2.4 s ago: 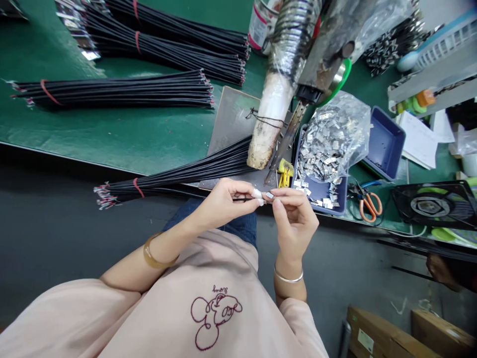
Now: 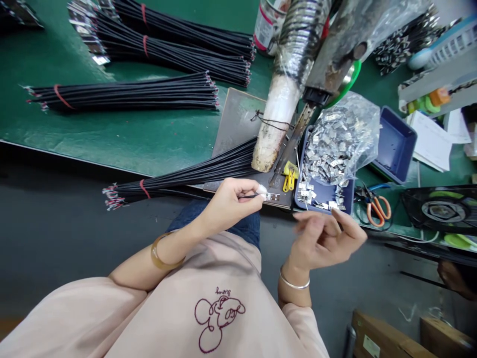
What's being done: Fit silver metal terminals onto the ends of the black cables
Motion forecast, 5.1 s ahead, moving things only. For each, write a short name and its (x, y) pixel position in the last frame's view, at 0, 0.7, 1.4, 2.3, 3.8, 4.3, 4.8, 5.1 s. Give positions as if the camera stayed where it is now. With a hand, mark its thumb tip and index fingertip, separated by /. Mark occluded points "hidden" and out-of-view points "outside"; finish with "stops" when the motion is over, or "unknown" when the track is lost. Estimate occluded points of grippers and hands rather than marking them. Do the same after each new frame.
silver metal terminal: hidden hidden hidden hidden hidden (325, 185) (267, 194) (268, 195)
thin solder wire: (300, 171) (290, 190) (281, 208) hidden hidden hidden hidden hidden
left hand: (264, 200)/(262, 207) (265, 198)/(260, 205) (262, 207)/(255, 221) (263, 192)/(260, 198) (249, 176)/(249, 181) (262, 208)/(268, 211) (264, 202)/(261, 207) (263, 204)/(263, 210)
right hand: (315, 216)/(328, 211) (274, 204)/(276, 204) (283, 207)/(286, 202) (272, 201)/(272, 204) (310, 186)/(314, 190) (324, 188)/(325, 193) (268, 199)/(266, 199) (271, 204)/(267, 203)

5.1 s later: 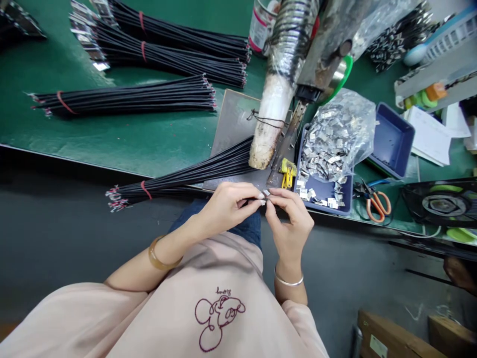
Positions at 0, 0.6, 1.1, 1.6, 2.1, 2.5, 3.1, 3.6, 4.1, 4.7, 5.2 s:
silver metal terminal: (266, 193) (268, 194) (270, 187) (270, 182) (269, 186) (270, 193) (269, 201) (264, 196) (269, 193) (269, 184) (266, 188)
left hand: (262, 201)/(261, 207) (261, 198)/(256, 203) (260, 191)/(259, 199) (260, 186)/(259, 194) (260, 189)/(260, 197) (260, 194)/(262, 202) (265, 204)/(258, 213) (257, 200)/(256, 206) (263, 196)/(259, 203) (264, 191)/(263, 192) (262, 192)/(259, 196)
right hand: (269, 202)/(265, 200) (275, 207)/(273, 208) (266, 205)/(267, 209) (268, 197)/(267, 201) (267, 197)/(267, 197) (274, 198)/(276, 200) (272, 203)/(271, 204) (263, 201)/(263, 196) (303, 204)/(311, 194) (270, 195)/(269, 196) (266, 204)/(266, 209)

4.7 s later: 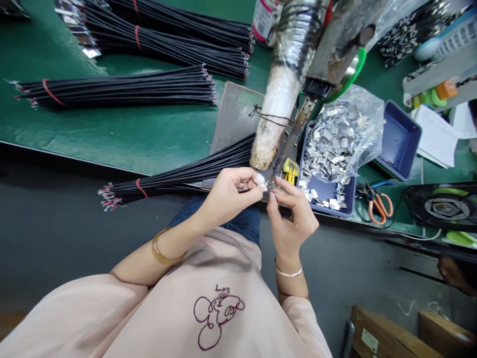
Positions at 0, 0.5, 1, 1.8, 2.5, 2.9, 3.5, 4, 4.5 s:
silver metal terminal: (271, 185) (268, 190) (270, 212) hidden hidden hidden hidden hidden hidden
silver metal terminal: hidden hidden hidden hidden hidden (297, 195) (269, 197) (268, 193) (272, 195)
left hand: (265, 192)/(264, 193) (263, 193)/(259, 197) (261, 215)/(263, 216) (262, 202)/(262, 202) (263, 208)/(267, 208) (264, 202)/(261, 204) (267, 203)/(261, 213) (264, 203)/(261, 213) (263, 200)/(257, 208)
right hand: (271, 196)/(271, 198) (266, 205)/(267, 212) (299, 204)/(304, 200) (315, 185)/(319, 190) (322, 176)/(319, 179) (301, 199)/(304, 205) (271, 202)/(267, 201) (270, 205)/(269, 206) (275, 206)/(276, 206)

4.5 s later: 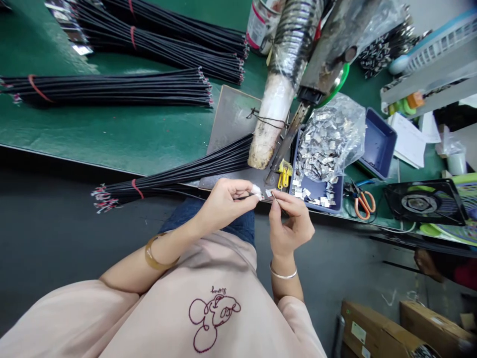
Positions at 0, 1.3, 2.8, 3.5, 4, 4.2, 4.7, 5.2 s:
left hand: (261, 198)/(255, 206) (260, 189)/(258, 199) (261, 189)/(258, 197) (260, 196)/(262, 203) (257, 202)/(254, 213) (257, 204)/(259, 212) (257, 195)/(252, 207) (259, 187)/(257, 196)
right hand: (272, 204)/(274, 204) (269, 196)/(269, 197) (266, 196)/(268, 199) (278, 193)/(282, 195) (279, 204)/(278, 200) (263, 206)/(262, 202) (299, 205)/(307, 196) (268, 193)/(269, 196)

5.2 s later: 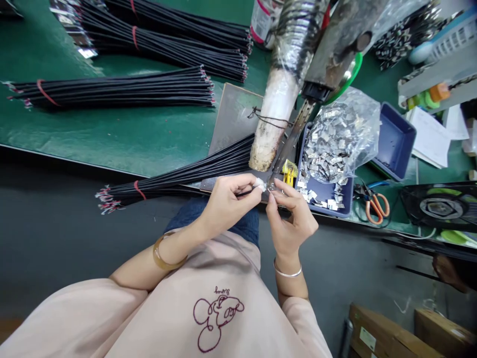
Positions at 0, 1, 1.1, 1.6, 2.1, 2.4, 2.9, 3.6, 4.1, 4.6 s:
silver metal terminal: (271, 186) (252, 184) hidden hidden hidden hidden hidden hidden hidden hidden
silver metal terminal: hidden hidden hidden hidden (291, 201) (267, 196) (269, 192) (276, 194) (274, 191) (271, 191)
left hand: (260, 190)/(259, 199) (250, 182)/(252, 186) (245, 172)/(245, 177) (246, 183)/(250, 186) (258, 199)/(251, 219) (261, 202)/(259, 207) (261, 198)/(253, 212) (263, 203)/(259, 208) (261, 198)/(255, 205) (263, 194)/(259, 202)
right hand: (270, 196)/(271, 199) (348, 219)/(360, 217) (321, 192)/(323, 193) (313, 179)/(312, 184) (292, 202)/(298, 211) (269, 200)/(266, 201) (266, 202)/(263, 201) (278, 200)/(278, 200) (278, 207)/(279, 207) (266, 208)/(266, 214)

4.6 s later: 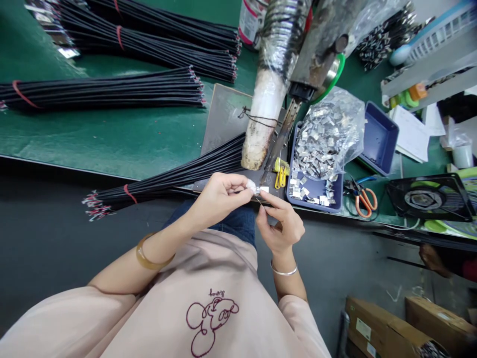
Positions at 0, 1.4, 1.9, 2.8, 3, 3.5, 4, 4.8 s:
silver metal terminal: (264, 189) (262, 191) (264, 199) (257, 203) (263, 198) (260, 207) (261, 191) (260, 188)
thin solder wire: (259, 200) hidden hidden (261, 201) (268, 204) (265, 202) hidden hidden
left hand: (256, 192)/(253, 201) (255, 193)/(251, 204) (259, 200)/(248, 210) (254, 203)/(240, 223) (252, 201)/(241, 220) (254, 208)/(251, 215) (255, 196)/(252, 206) (255, 190)/(253, 198)
right hand: (260, 206)/(260, 212) (263, 200)/(263, 203) (264, 205)/(263, 209) (252, 209)/(248, 208) (274, 204)/(273, 205) (265, 207)/(263, 215) (264, 203)/(263, 202) (262, 202)/(263, 206)

